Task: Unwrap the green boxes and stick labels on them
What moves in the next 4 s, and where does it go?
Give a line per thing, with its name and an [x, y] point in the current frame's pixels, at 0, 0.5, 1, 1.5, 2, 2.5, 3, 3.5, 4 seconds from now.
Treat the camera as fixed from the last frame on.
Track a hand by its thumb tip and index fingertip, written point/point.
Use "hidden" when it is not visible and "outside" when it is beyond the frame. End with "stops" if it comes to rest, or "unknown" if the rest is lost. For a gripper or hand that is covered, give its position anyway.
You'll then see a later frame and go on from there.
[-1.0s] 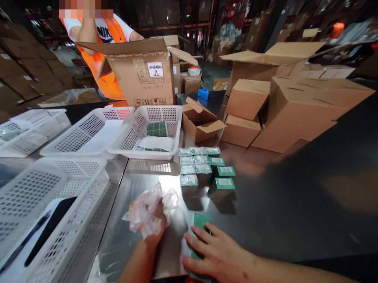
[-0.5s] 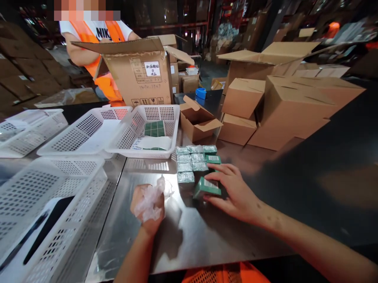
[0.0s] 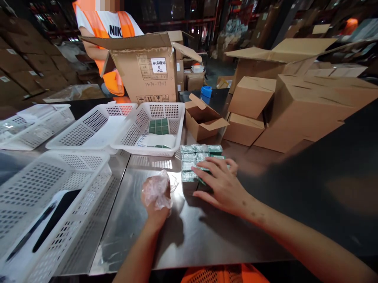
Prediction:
crumpled bunch of clear plastic wrappers: [169, 191] [180, 185] [145, 187] [109, 188] [102, 214] [158, 179] [165, 181] [173, 183] [174, 176]
right hand: [195, 188]/[194, 170] [194, 175]/[194, 181] [186, 177]/[177, 164] [191, 164]/[194, 169] [188, 164]/[191, 170] [187, 167]/[189, 169] [189, 163]/[189, 168] [207, 166]/[207, 164] [203, 158]/[206, 160]

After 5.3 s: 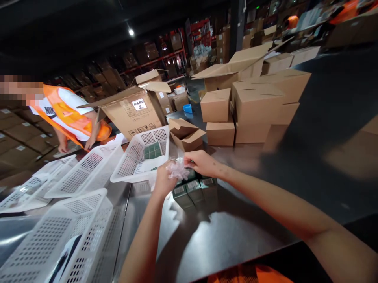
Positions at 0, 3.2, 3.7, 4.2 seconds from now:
crumpled bunch of clear plastic wrappers: [177, 170] hidden hidden [168, 211]
right hand: [188, 164]/[185, 166] [195, 160]/[195, 159] [194, 157]/[198, 157] [187, 160]/[185, 155]

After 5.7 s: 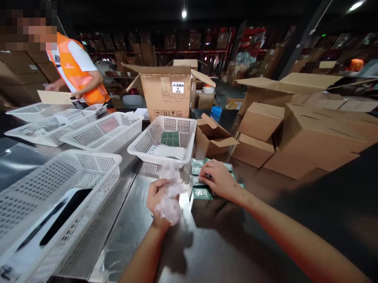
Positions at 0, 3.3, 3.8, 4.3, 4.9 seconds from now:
small green box: hidden hidden [177, 248] [183, 249] [224, 274]

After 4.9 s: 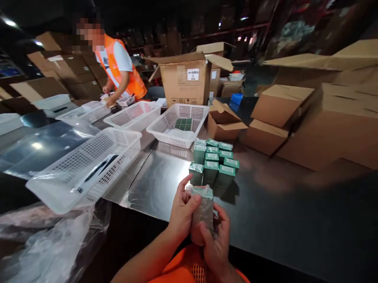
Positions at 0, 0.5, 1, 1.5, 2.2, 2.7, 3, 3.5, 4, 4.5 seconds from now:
small green box: [202, 212] [229, 207] [194, 181] [163, 183] [138, 156] [141, 169] [142, 170] [144, 169] [149, 169] [149, 169]
small green box: [196, 174] [196, 174] [196, 174] [196, 174] [196, 174] [196, 174] [189, 170] [163, 187] [158, 171] [158, 171]
small green box: [210, 172] [210, 172] [210, 172] [210, 172] [210, 172] [210, 172] [210, 172] [210, 172] [209, 167] [176, 180]
clear plastic wrapper: [202, 211] [205, 218] [184, 215] [175, 209] [144, 215] [126, 203] [135, 188] [132, 194] stops
left hand: [201, 194]/[193, 176] [209, 204]/[200, 189] [179, 206]/[184, 206] [176, 209]/[184, 209] [139, 204]/[136, 220] [133, 206]/[131, 196] [149, 201]/[155, 187] [156, 207]/[159, 188] [150, 204]/[156, 193] [154, 204]/[159, 192]
right hand: [205, 221]/[213, 205] [226, 228]/[221, 238] [195, 243]/[188, 208] [190, 222]/[189, 218] [148, 192]/[153, 184] [158, 177]/[159, 165] [192, 171]/[184, 163] [166, 198]/[170, 185] [206, 173]/[197, 163] [182, 192]/[181, 181]

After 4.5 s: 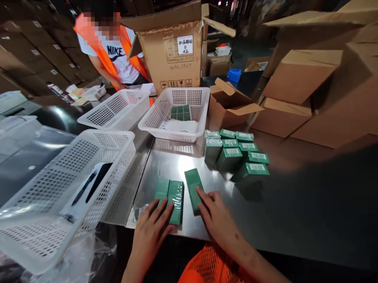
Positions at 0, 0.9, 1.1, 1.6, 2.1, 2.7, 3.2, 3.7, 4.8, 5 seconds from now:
small green box: [194, 190] [180, 203] stops
small green box: [253, 174] [249, 185] [226, 195] [196, 203] [192, 203] stops
small green box: [229, 159] [229, 159] [229, 159] [229, 159] [232, 180] [210, 208] stops
small green box: [257, 159] [257, 159] [257, 159] [257, 159] [257, 159] [255, 164] [260, 189] [235, 213] [223, 205] [223, 205]
small green box: [248, 148] [248, 148] [248, 148] [248, 148] [248, 148] [248, 148] [262, 176] [257, 209] [245, 209] [245, 209]
small green box: [230, 144] [230, 144] [230, 144] [230, 144] [230, 144] [230, 144] [230, 144] [230, 144] [240, 151] [293, 177]
small green box: [228, 134] [228, 134] [228, 134] [228, 134] [228, 134] [228, 134] [228, 134] [228, 134] [238, 141] [297, 164]
clear plastic wrapper: [141, 212] [141, 219] [141, 218] [145, 218] [149, 219] [172, 212] [173, 212] [197, 209] [178, 217] [179, 214]
left hand: [169, 220]/[172, 205] [170, 217]/[176, 206] [173, 218]/[177, 205] [187, 227]/[180, 206] [181, 223]/[184, 213] [209, 229]/[211, 212] [208, 225]/[211, 209] [246, 239]/[243, 215] [212, 237]/[210, 217] [216, 233]/[216, 216]
right hand: [203, 203]/[198, 188] [266, 192]/[250, 190] [242, 204]/[239, 194] [203, 217]/[200, 194] [242, 182]/[234, 175] [243, 176]/[245, 154] [263, 190]/[269, 177] [268, 210]/[272, 210] [241, 156]/[233, 123] [304, 179]/[314, 158]

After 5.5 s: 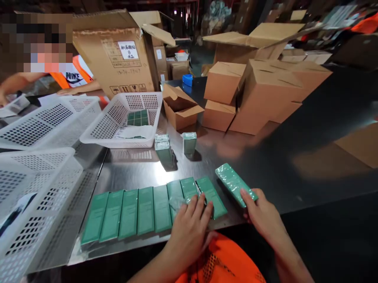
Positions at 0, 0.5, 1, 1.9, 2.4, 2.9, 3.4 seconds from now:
small green box: [191, 193] [193, 199] [204, 222] [204, 222] hidden hidden hidden
small green box: [211, 197] [207, 200] [207, 201] [217, 205] hidden hidden hidden
small green box: [236, 185] [220, 195] [218, 190] [229, 194] [229, 194] [229, 194] hidden
small green box: [189, 143] [189, 143] [189, 143] [200, 137] [210, 181] [201, 177] [209, 181]
clear plastic wrapper: [176, 204] [163, 218] hidden hidden hidden hidden hidden
left hand: [214, 228]/[212, 203] [198, 220]/[196, 201] [89, 228]/[87, 225] [44, 265]/[51, 242] [216, 186]/[205, 179] [204, 175]/[189, 164] [240, 193]/[217, 171]
right hand: [237, 193]/[240, 204] [210, 223]/[208, 191] [197, 226]/[192, 196] [198, 141]/[202, 135] [223, 198]/[222, 176] [217, 188]/[209, 171] [236, 201]/[215, 181]

